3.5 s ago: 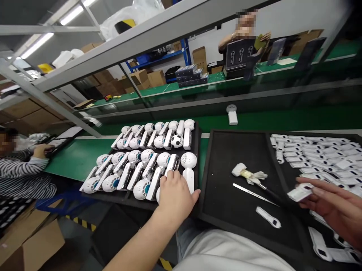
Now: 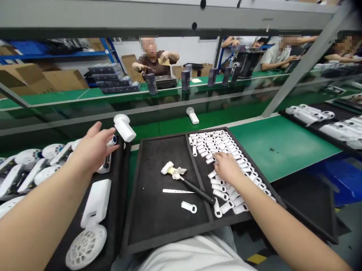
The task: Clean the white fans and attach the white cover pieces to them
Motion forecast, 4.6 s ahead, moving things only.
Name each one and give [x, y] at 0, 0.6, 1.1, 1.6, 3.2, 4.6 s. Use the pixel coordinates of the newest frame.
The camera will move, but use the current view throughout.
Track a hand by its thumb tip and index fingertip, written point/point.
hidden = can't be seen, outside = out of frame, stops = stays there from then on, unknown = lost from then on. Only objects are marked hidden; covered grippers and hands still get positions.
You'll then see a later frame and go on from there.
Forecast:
white handheld fan: [92, 222] [94, 192] [95, 176] [164, 175] [145, 167] [145, 138]
padded hammer with black handle: [186, 181] [186, 181] [186, 181] [186, 181] [216, 182] [190, 181]
white cover piece: hidden [207, 165] [206, 177] [170, 191] [131, 187] hidden
right hand: [216, 162]/[213, 155] [210, 166]/[207, 165] [206, 175]/[205, 171] [167, 190]/[173, 182] [200, 201]/[196, 202] [226, 145]/[229, 145]

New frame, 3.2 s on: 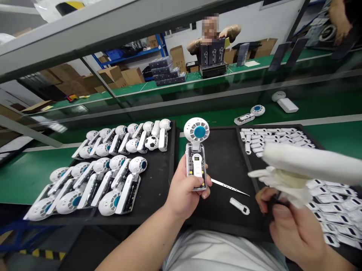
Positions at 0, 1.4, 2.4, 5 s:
white handheld fan: [196, 151] [192, 124] stops
white handheld fan: [132, 184] [132, 184] [144, 177] [201, 153]
padded hammer with black handle: [291, 188] [238, 176] [238, 176] hidden
white cover piece: hidden [299, 145] [254, 184] [201, 166]
left hand: [204, 179]/[200, 161] [223, 197]/[224, 194] [140, 193]/[128, 183] [193, 169]/[191, 154]
right hand: [269, 203]/[260, 202] [299, 147]/[302, 147] [262, 186]/[258, 180] unknown

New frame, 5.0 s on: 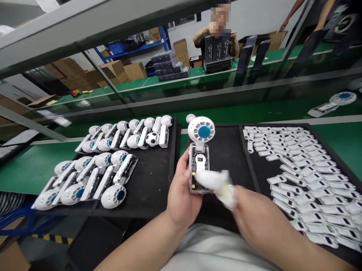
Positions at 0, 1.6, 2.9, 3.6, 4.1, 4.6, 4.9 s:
white handheld fan: [200, 152] [254, 113] stops
white handheld fan: [165, 130] [164, 129] [226, 158] [223, 160] [220, 156] [235, 160] [239, 159]
white cover piece: hidden hidden [239, 182] [234, 174] [239, 179] [254, 198] [255, 199]
left hand: [192, 168]/[191, 152] [168, 130]/[155, 125] [237, 190]/[221, 153] [229, 189]/[220, 154] [234, 189]/[216, 154] [249, 203]/[231, 156] [252, 202]/[235, 156]

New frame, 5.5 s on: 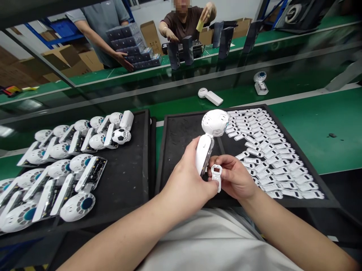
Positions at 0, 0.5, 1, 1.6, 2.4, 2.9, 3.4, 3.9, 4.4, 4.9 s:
white handheld fan: [208, 141] [198, 142] [194, 143] [163, 139] [161, 110] [170, 96] stops
soccer-ball patterned fan: [123, 130] [123, 130] [123, 130] [123, 130] [123, 130] [127, 133] [133, 135] [138, 138] [188, 148] [199, 146]
padded hammer with black handle: hidden hidden hidden [270, 173] [202, 160] [206, 169] [206, 169] [206, 169] hidden hidden
white cover piece: [217, 178] [208, 162] [197, 162] [170, 152] [163, 118] hidden hidden hidden hidden hidden
white cover piece: hidden hidden hidden hidden hidden [241, 152] [237, 143] [225, 162] [203, 170] [205, 161]
left hand: [214, 179]/[203, 138] [205, 174]/[189, 140] [197, 169]/[187, 143] [179, 163]/[170, 140] [168, 123]/[162, 113] unknown
right hand: [220, 174]/[218, 166] [210, 159]/[213, 153] [199, 166]/[201, 151] [222, 169]/[218, 171] [209, 164]/[207, 163] [244, 151]/[239, 149] [243, 146]/[237, 143] [227, 160]/[223, 154] [201, 169]/[205, 162] [204, 158]/[207, 153]

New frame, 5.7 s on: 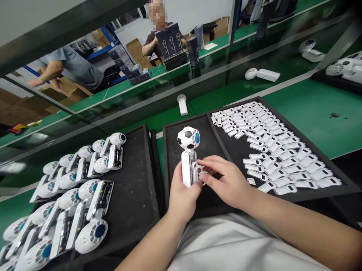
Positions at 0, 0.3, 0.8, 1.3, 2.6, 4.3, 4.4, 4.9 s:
soccer-ball patterned fan: [189, 154] [159, 161] [153, 160] [157, 160] [177, 104] stops
white handheld fan: [115, 151] [115, 151] [115, 151] [115, 151] [136, 145] hidden [202, 162] [184, 162]
white cover piece: [196, 170] [172, 166] [173, 167] [172, 168] hidden hidden hidden hidden
white cover piece: hidden hidden hidden hidden [249, 148] [207, 183] [205, 184] [185, 175]
left hand: [204, 181]/[193, 162] [180, 178]/[177, 168] [181, 180]/[175, 166] [184, 187]/[179, 169] [134, 160]/[139, 150] unknown
right hand: [202, 174]/[199, 161] [214, 175]/[217, 177] unknown

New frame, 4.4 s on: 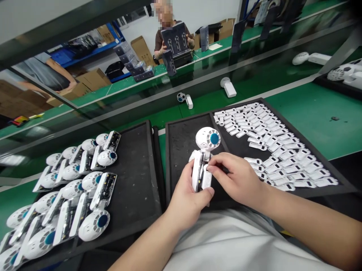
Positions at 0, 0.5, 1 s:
white handheld fan: [204, 157] [179, 158] [143, 161]
white cover piece: [207, 177] [187, 168] [172, 163]
left hand: [215, 189]/[204, 161] [196, 179]/[187, 160] [180, 172]/[172, 156]

